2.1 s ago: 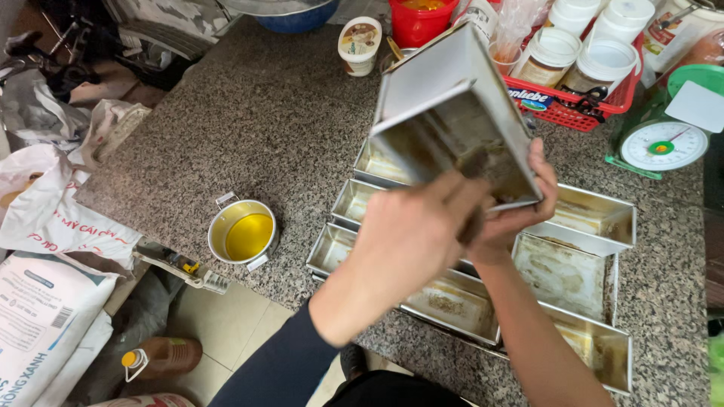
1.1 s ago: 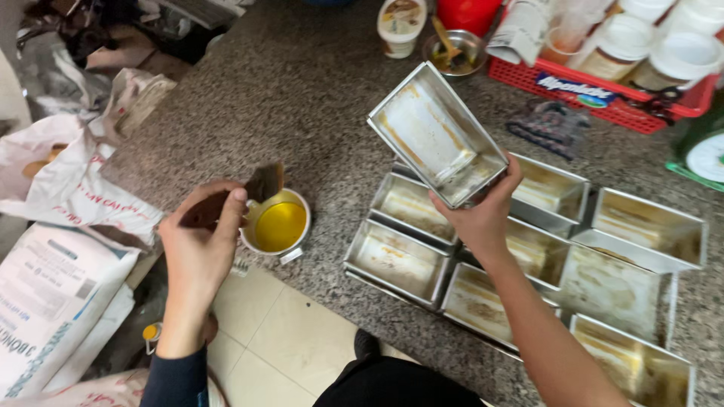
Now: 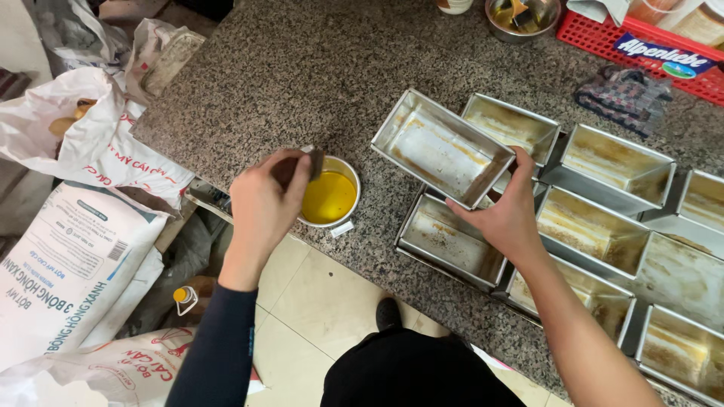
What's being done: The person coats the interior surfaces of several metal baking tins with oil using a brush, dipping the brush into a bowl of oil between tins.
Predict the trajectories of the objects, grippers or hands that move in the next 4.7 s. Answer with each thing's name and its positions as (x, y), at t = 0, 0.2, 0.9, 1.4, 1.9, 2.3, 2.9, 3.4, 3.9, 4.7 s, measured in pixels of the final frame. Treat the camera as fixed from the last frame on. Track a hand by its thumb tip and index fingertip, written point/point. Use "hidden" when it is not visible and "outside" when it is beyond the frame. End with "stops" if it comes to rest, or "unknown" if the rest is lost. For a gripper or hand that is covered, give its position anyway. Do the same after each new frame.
wooden-handled pastry brush: (296, 167) (302, 193) (523, 236) (585, 242) (624, 274) (592, 239) (551, 219) (548, 220) (545, 209) (602, 242)
rectangular metal loaf tin: (442, 149) (435, 147) (479, 168) (531, 169) (577, 167) (595, 164) (597, 161) (595, 159) (590, 159) (571, 159)
left hand: (304, 164)/(302, 162) (315, 189)/(310, 183) (508, 261)/(531, 246) (572, 261)/(594, 243) (596, 294)/(627, 277) (590, 261)/(621, 228) (547, 233)/(563, 204) (526, 241)/(525, 236) (525, 231)/(527, 220) (570, 263)/(609, 235)
right hand: (450, 202)/(514, 145) (445, 201)/(507, 142) (513, 219)/(556, 171) (553, 230)/(640, 182) (586, 232)/(696, 184) (607, 224)/outside (612, 222)/outside (612, 225)/(712, 188) (604, 223)/(702, 186) (584, 219)/(680, 188)

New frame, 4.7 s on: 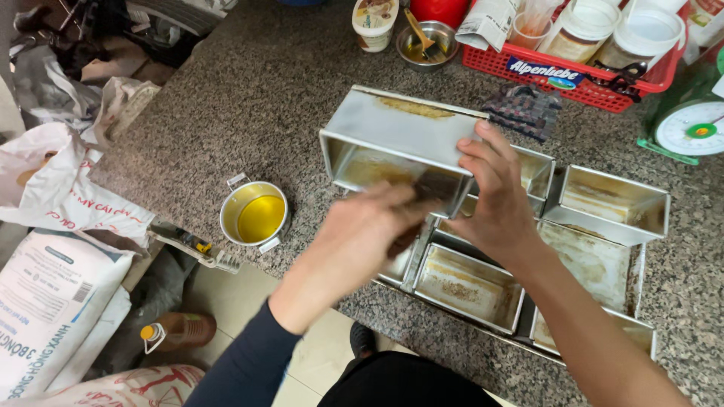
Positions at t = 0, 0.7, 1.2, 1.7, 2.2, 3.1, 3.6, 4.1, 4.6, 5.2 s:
wooden-handled pastry brush: (421, 209) (375, 170) (410, 208) (366, 179) (379, 180) (420, 208) (438, 228) (401, 209) (209, 193) (253, 199)
rectangular metal loaf tin: (402, 149) (426, 127) (435, 128) (427, 132) (416, 138) (413, 141) (402, 145) (414, 126) (370, 164) (367, 188)
left hand: (401, 229)/(425, 203) (379, 206)/(393, 179) (390, 226)/(408, 200) (355, 208)/(374, 182) (365, 195)/(387, 169) (409, 228)/(430, 206) (422, 251)/(449, 227) (369, 249)/(405, 216) (217, 190)/(219, 186) (264, 200)/(251, 205)
right hand: (434, 199)/(463, 160) (452, 183)/(482, 151) (456, 187)/(487, 151) (469, 186)/(490, 154) (447, 197)/(487, 153) (447, 197)/(482, 148) (441, 213)/(473, 155) (432, 185)/(471, 130) (391, 211)/(430, 140) (386, 221)/(422, 161)

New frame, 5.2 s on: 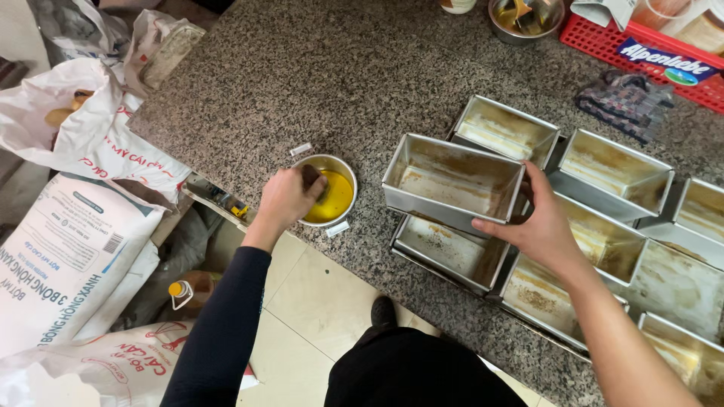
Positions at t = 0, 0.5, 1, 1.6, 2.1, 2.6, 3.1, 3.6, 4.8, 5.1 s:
wooden-handled pastry brush: (311, 179) (296, 174) (383, 239) (483, 255) (520, 291) (514, 248) (542, 287) (535, 295) (549, 285) (530, 287)
rectangular metal loaf tin: (452, 183) (444, 187) (428, 228) (456, 294) (480, 292) (478, 291) (487, 307) (516, 298) (540, 294) (550, 287)
left hand: (324, 181)/(307, 184) (309, 177)/(306, 170) (413, 246)/(425, 223) (510, 271)/(508, 261) (553, 307)/(546, 293) (550, 270)/(545, 264) (575, 299)/(568, 288) (571, 321)/(566, 310) (571, 312)/(567, 302) (554, 305)/(550, 301)
right hand: (476, 226)/(523, 159) (472, 227)/(510, 161) (467, 271)/(476, 181) (522, 323)/(497, 217) (543, 324)/(519, 217) (550, 323)/(529, 225) (555, 331)/(531, 229) (582, 332)/(557, 227) (613, 333)/(585, 222) (625, 330)/(597, 219)

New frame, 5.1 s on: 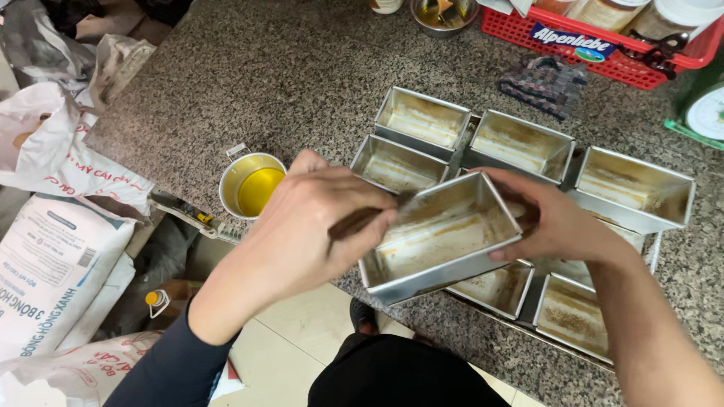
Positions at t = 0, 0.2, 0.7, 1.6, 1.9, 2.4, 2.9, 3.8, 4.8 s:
wooden-handled pastry brush: (371, 217) (377, 232) (397, 257) (395, 239) (374, 231) (351, 198) (391, 166) (360, 209) (399, 209)
rectangular metal loaf tin: (440, 236) (440, 240) (446, 238) (452, 235) (444, 234) (439, 228) (409, 244) (422, 243) (418, 238)
left hand: (386, 228)/(392, 228) (395, 241)/(397, 237) (406, 269)/(401, 270) (395, 256)/(390, 251) (385, 244)/(385, 235) (377, 214)/(376, 208) (418, 173)/(416, 172) (377, 210)/(370, 210) (415, 223)/(409, 216)
right hand: (498, 264)/(476, 173) (497, 266)/(473, 170) (491, 263)/(460, 161) (496, 268)/(467, 157) (489, 264)/(460, 160) (498, 250)/(470, 150) (471, 258)/(431, 165) (475, 257)/(442, 163) (477, 262)/(442, 161)

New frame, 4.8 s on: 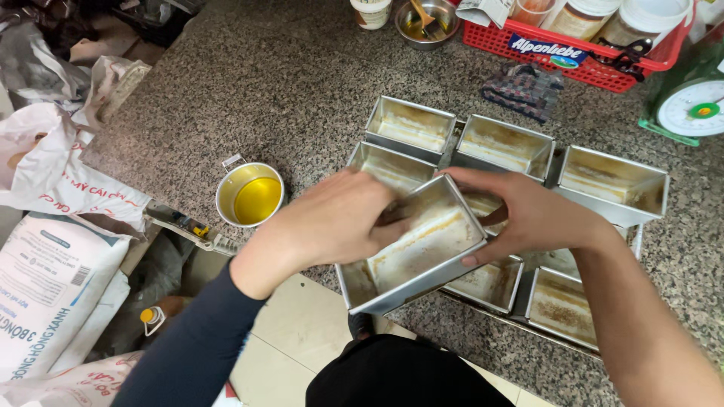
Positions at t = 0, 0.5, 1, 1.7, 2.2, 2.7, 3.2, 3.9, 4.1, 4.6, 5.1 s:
wooden-handled pastry brush: (393, 216) (407, 223) (414, 222) (497, 236) (498, 288) (428, 313) (510, 335) (686, 332) (646, 256) (591, 252) (581, 247)
rectangular metal loaf tin: (412, 244) (426, 240) (457, 229) (490, 266) (490, 300) (494, 325) (568, 342) outside outside (590, 259) (593, 255)
left hand: (408, 228)/(402, 223) (426, 235)/(420, 229) (426, 236)/(418, 231) (523, 253)/(518, 242) (522, 300)/(518, 289) (464, 336)/(464, 328) (529, 356)/(529, 337) (708, 350)/(699, 342) (676, 261)/(668, 251) (605, 255)/(596, 243) (595, 251)/(584, 234)
right hand: (470, 265)/(432, 169) (484, 265)/(452, 167) (506, 267)/(492, 170) (540, 295)/(521, 199) (544, 338)/(530, 228) (539, 368)/(543, 255) (608, 370)/(587, 246) outside outside (601, 304)/(629, 240) (616, 244)/(660, 178)

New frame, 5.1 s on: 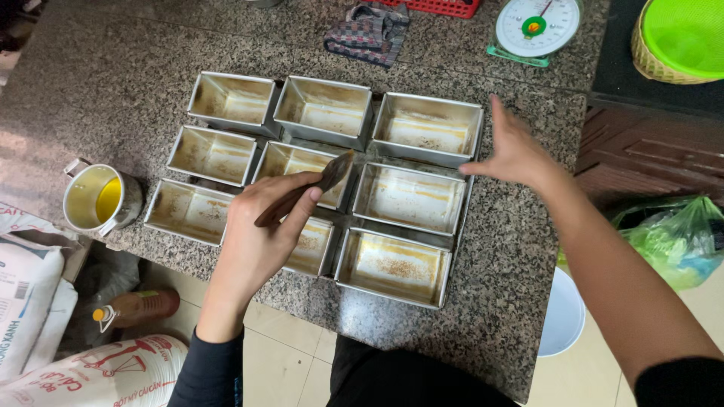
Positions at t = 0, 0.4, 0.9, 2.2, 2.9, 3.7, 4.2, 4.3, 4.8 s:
wooden-handled pastry brush: (308, 191) (320, 200) (398, 193) (190, 189) (58, 181) outside (7, 175) (55, 163) (51, 160)
rectangular metal loaf tin: (428, 129) (442, 112) (440, 133) (421, 68) (150, 138) (153, 133) (136, 138) (110, 144) (103, 136)
left hand: (318, 193)/(316, 177) (328, 216)/(329, 193) (398, 205)/(408, 193) (195, 200)/(188, 174) (60, 173)/(66, 177) outside (4, 169)/(15, 158) (53, 164)/(65, 151) (51, 144)/(55, 138)
right hand: (462, 172)/(500, 95) (455, 152)/(496, 88) (449, 174)/(495, 112) (434, 112)/(510, 45) (189, 168)/(218, 98) (191, 164)/(221, 94) (194, 177)/(190, 98) (175, 188)/(165, 108) (166, 187)/(166, 108)

